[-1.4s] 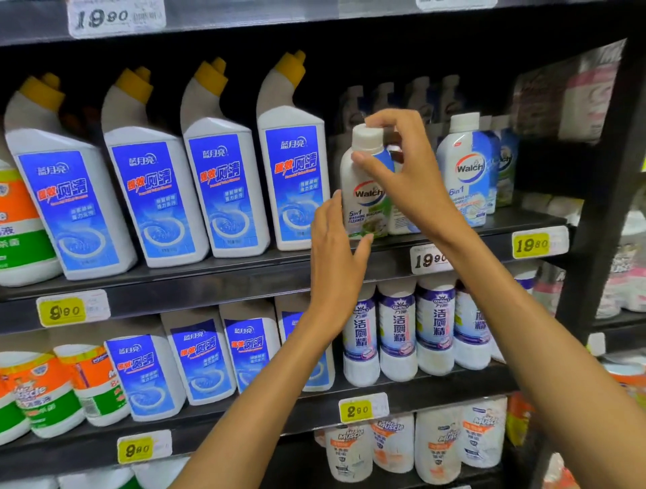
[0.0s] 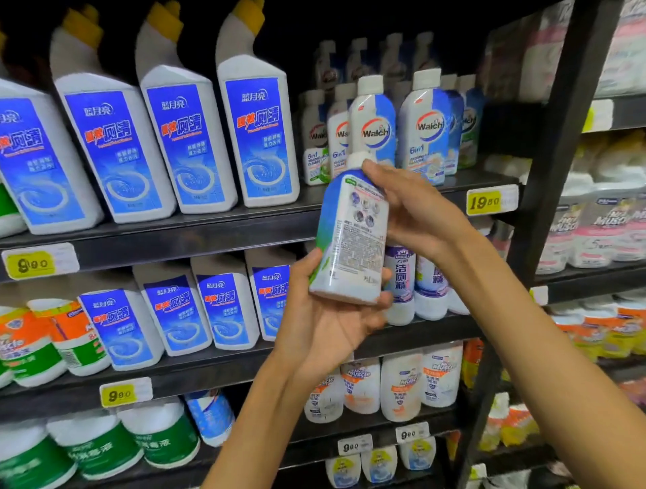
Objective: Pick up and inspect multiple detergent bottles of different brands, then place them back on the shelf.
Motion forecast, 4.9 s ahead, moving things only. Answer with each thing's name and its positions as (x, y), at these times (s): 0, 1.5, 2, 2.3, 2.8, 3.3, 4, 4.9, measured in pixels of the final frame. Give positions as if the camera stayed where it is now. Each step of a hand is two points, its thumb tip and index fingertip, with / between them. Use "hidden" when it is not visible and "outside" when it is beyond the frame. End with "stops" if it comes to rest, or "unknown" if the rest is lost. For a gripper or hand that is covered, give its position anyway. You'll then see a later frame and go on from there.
green and white Walch 5in1 bottle: (352, 232) (412, 233) (393, 227) (386, 208) (388, 223) (408, 238) (384, 227) (406, 234)
left hand: (334, 247)/(384, 249) (391, 235)/(422, 243) (380, 221)/(422, 223) (384, 243)/(394, 237) (378, 275)/(357, 234) (388, 271)/(396, 268) (386, 259)/(380, 244) (411, 292)/(374, 247)
right hand: (357, 169)/(347, 176) (381, 152)/(365, 173) (363, 176)/(358, 189) (377, 155)/(369, 140) (403, 231)/(378, 171) (389, 184)/(356, 166) (380, 167)/(360, 171) (399, 186)/(381, 168)

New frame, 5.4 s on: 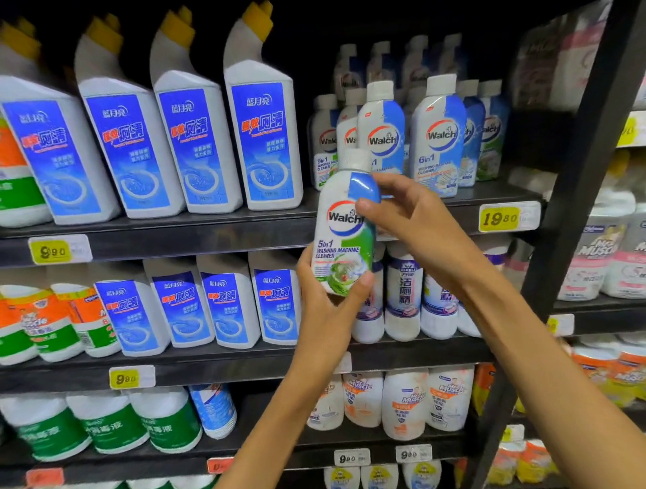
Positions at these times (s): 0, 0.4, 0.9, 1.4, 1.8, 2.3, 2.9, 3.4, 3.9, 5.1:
green and white Walch 5in1 bottle: (346, 226) (336, 146) stops
blue and white Walch 6in1 bottle: (382, 133) (382, 133) (382, 133) (382, 133) (373, 133) (393, 126) (398, 220) (404, 246) (400, 256) (417, 256)
left hand: (367, 274)/(332, 238) (329, 192)/(316, 176) (331, 191)/(310, 174) (328, 191)/(311, 161) (346, 181)/(344, 156) (376, 191)/(355, 165) (372, 250)/(380, 242) (411, 285)/(405, 268) (348, 253)/(391, 260) (391, 266)/(383, 254)
right hand: (357, 201)/(354, 181) (353, 123)/(354, 94) (342, 133)/(350, 107) (340, 149)/(355, 103) (372, 113)/(397, 71) (374, 128)/(386, 104) (403, 167)/(376, 174) (394, 176)/(365, 191) (385, 196)/(374, 203) (394, 201)/(391, 177)

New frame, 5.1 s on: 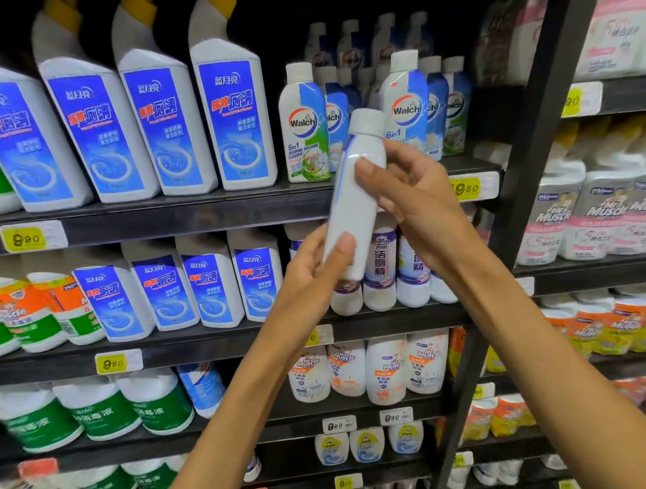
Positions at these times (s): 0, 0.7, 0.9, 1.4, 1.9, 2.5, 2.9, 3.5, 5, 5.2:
blue and white Walch 6in1 bottle: (354, 198) (354, 217) (373, 212) (369, 207) (360, 207) (362, 116) (358, 122) (352, 120) stops
blue and white Walch 6in1 bottle: (404, 106) (404, 106) (404, 106) (404, 106) (404, 106) (404, 106) (404, 106) (404, 106) (399, 201) (389, 214)
left hand: (353, 228)/(351, 223) (346, 242)/(340, 200) (380, 286)/(373, 237) (374, 247)/(363, 222) (351, 228)/(391, 232) (350, 164)/(335, 139) (358, 159)/(340, 140) (348, 159)/(331, 145) (391, 223)/(393, 218) (409, 246)/(400, 235)
right hand: (355, 169)/(355, 148) (337, 253)/(368, 172) (343, 211)/(367, 149) (371, 147)/(367, 151) (355, 161)/(352, 156) (374, 95)/(382, 70) (369, 107)/(379, 84) (363, 118)/(374, 77) (396, 139)/(380, 146) (399, 139)/(369, 158)

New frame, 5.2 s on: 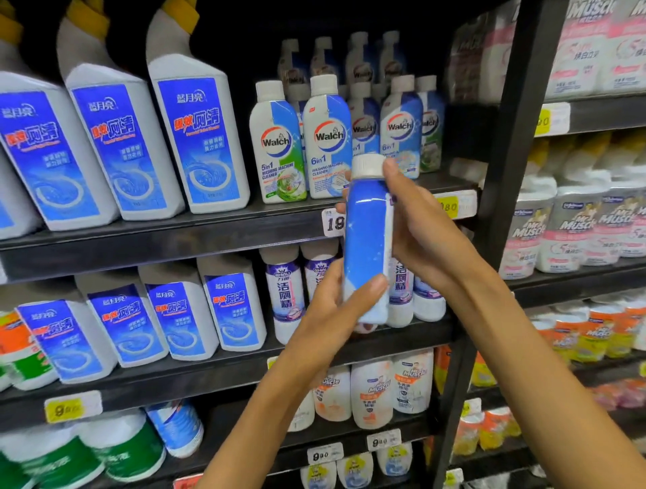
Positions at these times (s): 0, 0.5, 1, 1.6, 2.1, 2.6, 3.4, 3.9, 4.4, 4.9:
blue and white Walch 6in1 bottle: (367, 240) (361, 264) (380, 279) (361, 264) (371, 265) (364, 275) (366, 251) (386, 150) (396, 135) (386, 131)
left hand: (389, 277)/(380, 260) (389, 295)/(383, 287) (390, 315)/(390, 300) (365, 299)/(345, 246) (368, 296)/(361, 273) (393, 324)/(385, 285) (390, 304)/(369, 271) (374, 201)/(372, 192) (385, 181)/(366, 158) (381, 185)/(362, 154)
right hand: (375, 163)/(344, 182) (365, 188)/(341, 218) (381, 204)/(353, 206) (384, 281)/(366, 221) (364, 213)/(350, 199) (363, 209)/(330, 206) (346, 191)/(344, 184) (407, 131)/(390, 115) (409, 113)/(411, 96) (393, 142)/(404, 112)

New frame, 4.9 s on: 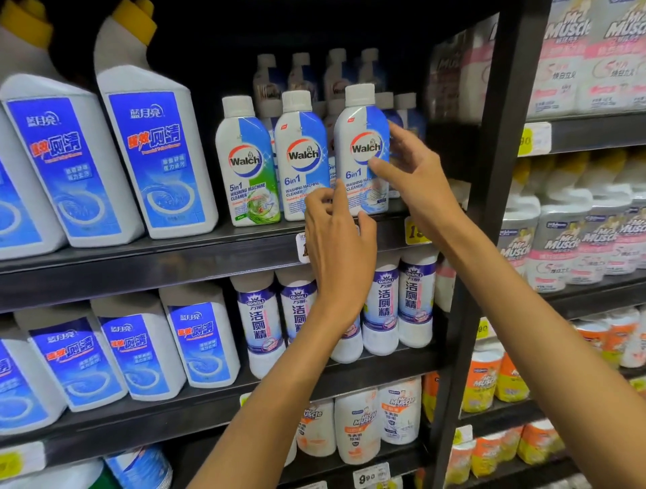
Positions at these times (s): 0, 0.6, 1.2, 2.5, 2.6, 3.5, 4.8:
blue and white Walch 6in1 bottle: (361, 151) (359, 149) (342, 212) stops
tall white toilet cleaner bottle with blue cap: (417, 294) (417, 294) (417, 290) (393, 366) (396, 388) (342, 425) (387, 478)
left hand: (360, 207)/(339, 174) (352, 203)/(348, 183) (380, 333)/(385, 312) (412, 445)/(395, 399) (407, 479)/(399, 424) (310, 447)/(353, 450) outside
right hand: (372, 161)/(383, 129) (373, 176)/(385, 154) (405, 272)/(434, 251) (398, 313)/(390, 307) (412, 306)/(388, 301) (350, 329)/(341, 332) (395, 364)/(378, 374)

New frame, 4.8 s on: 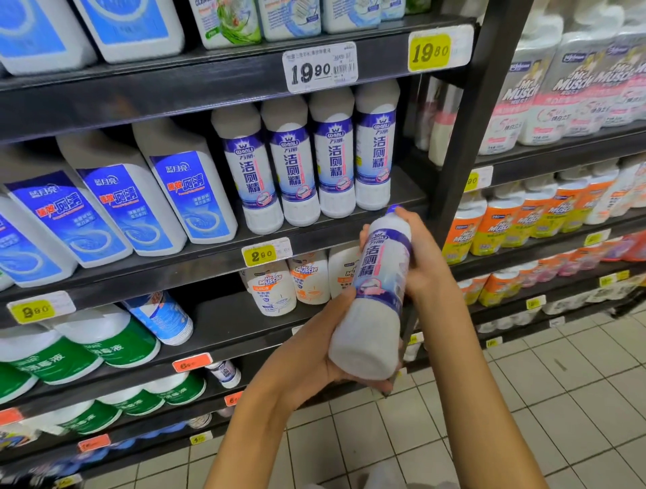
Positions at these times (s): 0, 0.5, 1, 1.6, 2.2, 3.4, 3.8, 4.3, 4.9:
tall white toilet cleaner bottle with blue cap: (378, 289) (378, 233) (364, 228) (350, 237) (347, 237) (358, 218) (361, 200) (350, 209) (369, 211)
left hand: (355, 290)/(381, 298) (386, 305)/(366, 263) (368, 303)/(362, 250) (330, 270)/(364, 287) (322, 250)/(371, 272) (370, 282)/(358, 252) (363, 275)/(348, 232) (364, 277)/(335, 231) (364, 276)/(369, 250)
right hand: (388, 205)/(371, 219) (357, 222)/(368, 164) (362, 188)/(341, 137) (332, 156)/(324, 133) (342, 155)/(324, 159) (361, 169)/(351, 136) (356, 147)/(356, 130) (348, 221)/(341, 155) (382, 139)/(353, 148)

